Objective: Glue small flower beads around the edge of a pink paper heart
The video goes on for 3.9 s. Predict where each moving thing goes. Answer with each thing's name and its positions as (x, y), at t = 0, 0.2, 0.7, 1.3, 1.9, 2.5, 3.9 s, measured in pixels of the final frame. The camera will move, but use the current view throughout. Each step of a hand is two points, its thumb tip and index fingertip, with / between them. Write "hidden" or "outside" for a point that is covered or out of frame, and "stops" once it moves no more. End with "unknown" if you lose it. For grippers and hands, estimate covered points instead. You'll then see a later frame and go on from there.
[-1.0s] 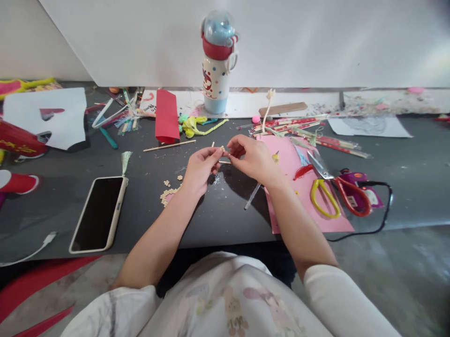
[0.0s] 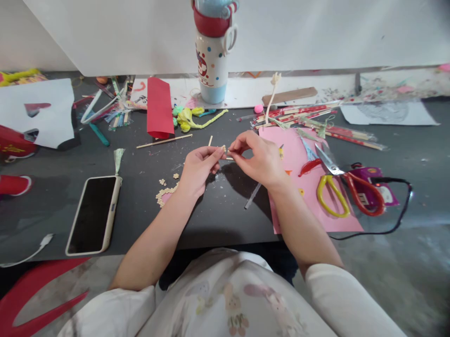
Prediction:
small cream flower bead piece: (224, 149) (225, 149) (225, 150) (225, 150) (232, 153) (234, 160) (233, 159)
left hand: (229, 148)/(225, 153) (232, 148)/(226, 154) (231, 148)/(225, 155) (229, 148)/(225, 153) (227, 156)/(230, 151) (223, 164)/(233, 161) (227, 161)/(234, 159)
right hand: (233, 153)/(235, 150) (235, 152)/(235, 151) (233, 152)/(236, 150) (235, 152)/(234, 151) (234, 153)/(233, 152) (240, 159)/(236, 160) (240, 158)/(236, 158)

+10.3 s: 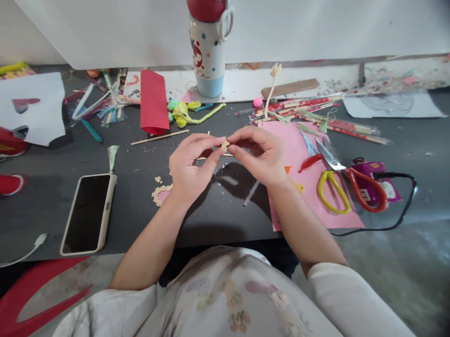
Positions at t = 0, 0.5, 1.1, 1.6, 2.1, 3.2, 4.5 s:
small cream flower bead piece: (225, 146) (226, 148) (225, 146) (226, 146) (225, 147) (217, 138) (224, 147)
left hand: (225, 151)/(226, 140) (221, 151)/(228, 144) (222, 149)/(228, 142) (221, 149)/(226, 142) (223, 151)/(226, 145) (220, 139)/(217, 140) (226, 143)/(224, 151)

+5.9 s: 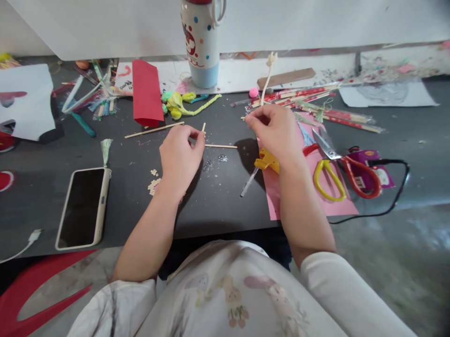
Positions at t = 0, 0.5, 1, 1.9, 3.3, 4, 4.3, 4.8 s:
yellow hot glue gun: (268, 162) (268, 162) (273, 159) (304, 161) (310, 168) stops
large pink paper sheet: (309, 176) (309, 176) (309, 176) (309, 176) (291, 185) (295, 165) (304, 164) (301, 159)
left hand: (203, 134)/(200, 141) (203, 138)/(201, 145) (211, 143)/(209, 148) (215, 144)/(211, 148) (223, 147)/(221, 150) (219, 144)/(218, 147) stops
right hand: (244, 117)/(248, 125) (280, 132)/(286, 143) (277, 169)/(284, 167) (312, 171)/(311, 168) (279, 212)/(273, 206) (312, 200)/(304, 190) (334, 198)/(324, 186) (320, 200)/(310, 190)

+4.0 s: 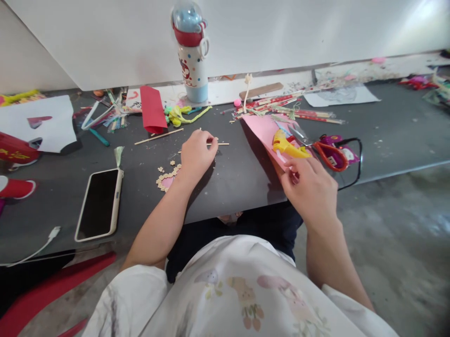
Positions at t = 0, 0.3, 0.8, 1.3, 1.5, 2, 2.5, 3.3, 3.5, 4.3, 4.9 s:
small cream flower bead piece: hidden hidden hidden hidden hidden hidden (223, 157) (223, 157) (223, 157) (213, 157) (217, 154)
large pink paper sheet: (270, 141) (276, 140) (272, 136) (273, 151) stops
left hand: (214, 140)/(212, 143) (214, 140)/(213, 143) (214, 140)/(212, 143) (211, 140)/(210, 143) (212, 141)/(211, 144) (215, 150)/(216, 154) (225, 154)/(221, 160) (215, 151)/(214, 155) (212, 147)/(210, 149) (213, 146)/(214, 149) (213, 141)/(213, 144)
right hand: (291, 171)/(284, 166) (305, 166)/(298, 160) (296, 169)/(288, 165) (273, 177)/(268, 175) (265, 176)/(260, 175) (255, 174)/(251, 176) (252, 171)/(249, 172) (254, 164)/(253, 165) (255, 162)/(257, 164) (215, 159)/(215, 157) (221, 156)/(220, 157)

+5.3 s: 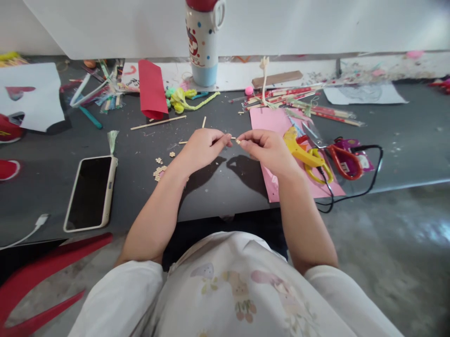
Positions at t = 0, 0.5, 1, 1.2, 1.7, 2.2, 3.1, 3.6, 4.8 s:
small cream flower bead piece: (238, 141) (245, 139) (249, 139) (243, 148) (240, 152) stops
left hand: (232, 135)/(230, 148) (231, 133)/(229, 139) (204, 122)/(205, 125) (210, 127)/(208, 130) (217, 132)/(217, 135) (232, 132)/(231, 144) (228, 130)/(234, 140) (233, 120)/(240, 138) (243, 145)/(238, 149)
right hand: (239, 143)/(236, 144) (245, 140)/(244, 144) (248, 141)/(247, 145) (243, 149)/(242, 150) (242, 151)/(241, 148) (228, 144)/(225, 140) (241, 132)/(240, 138) (231, 141)/(233, 144) (242, 137)/(239, 139)

